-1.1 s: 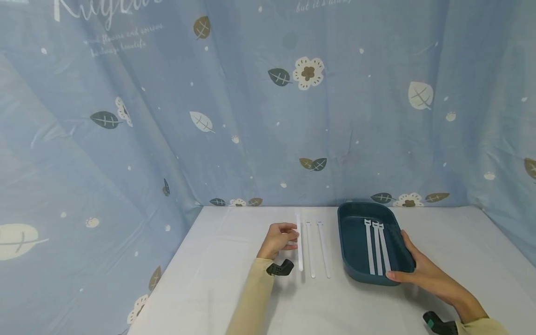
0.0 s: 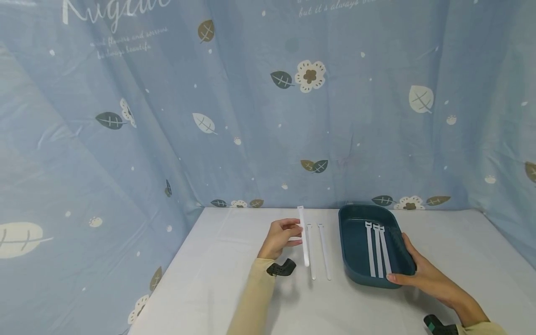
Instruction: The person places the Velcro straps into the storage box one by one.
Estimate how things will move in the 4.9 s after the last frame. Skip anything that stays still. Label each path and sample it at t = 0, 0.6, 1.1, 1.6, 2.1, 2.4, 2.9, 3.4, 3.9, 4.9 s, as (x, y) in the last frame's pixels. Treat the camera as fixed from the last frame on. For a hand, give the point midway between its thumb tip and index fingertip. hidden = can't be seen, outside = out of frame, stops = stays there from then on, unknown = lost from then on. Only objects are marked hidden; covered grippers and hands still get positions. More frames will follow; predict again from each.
white Velcro strap: (304, 235) (312, 228) (320, 225) (333, 224) (343, 224) (349, 223) (355, 227) (362, 232) (367, 237) (367, 240)
left hand: (301, 227) (310, 220) (318, 215) (331, 213) (342, 214) (347, 213) (353, 219) (362, 224) (365, 227) (365, 233)

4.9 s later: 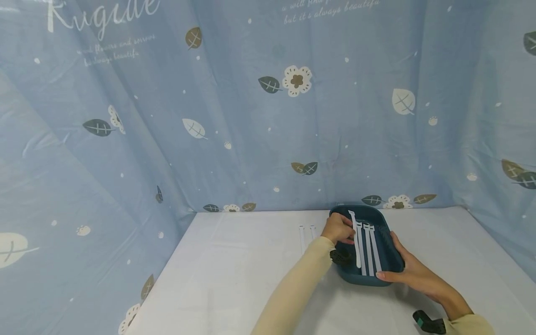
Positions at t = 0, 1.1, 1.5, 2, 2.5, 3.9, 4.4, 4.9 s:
left hand: (354, 232) (354, 234) (355, 237) (353, 235) (354, 233) (322, 214) (305, 215) (297, 223)

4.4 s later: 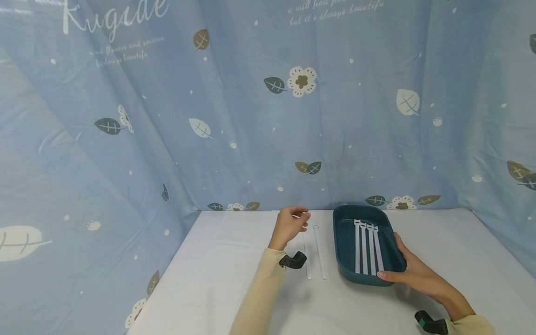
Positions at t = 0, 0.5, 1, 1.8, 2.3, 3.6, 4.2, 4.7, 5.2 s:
white Velcro strap: (320, 252) (320, 252) (320, 252) (320, 252) (320, 252) (318, 234) (318, 234) (313, 228) (307, 228)
left hand: (309, 214) (300, 222) (298, 229) (310, 240) (315, 242) (318, 245) (319, 243) (318, 239) (318, 236)

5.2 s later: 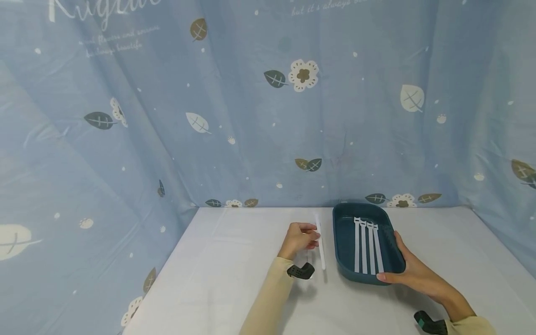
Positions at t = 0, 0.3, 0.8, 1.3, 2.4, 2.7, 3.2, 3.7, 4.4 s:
white Velcro strap: (321, 241) (320, 239) (323, 232) (327, 228) (342, 227) (345, 228) (349, 231) (352, 233) (353, 237)
left hand: (318, 234) (317, 231) (321, 224) (326, 220) (340, 220) (344, 221) (348, 224) (351, 227) (352, 232)

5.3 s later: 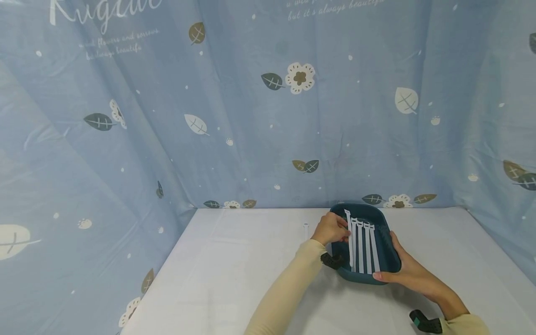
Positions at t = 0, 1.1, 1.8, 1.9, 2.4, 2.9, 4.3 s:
left hand: (349, 233) (342, 224) (318, 215) (315, 215) (306, 219) (304, 226) (305, 238)

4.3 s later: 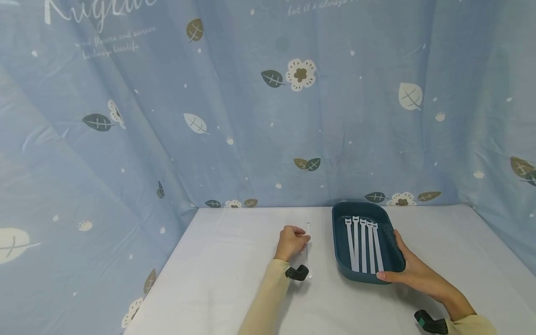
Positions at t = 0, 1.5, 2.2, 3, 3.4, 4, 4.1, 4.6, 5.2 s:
white Velcro strap: (308, 249) (308, 249) (305, 248) (311, 247) (312, 244) (314, 244) (314, 244) (320, 239) (328, 233)
left hand: (307, 238) (306, 242) (304, 241) (308, 240) (310, 239) (311, 237) (311, 236) (317, 229) (326, 224)

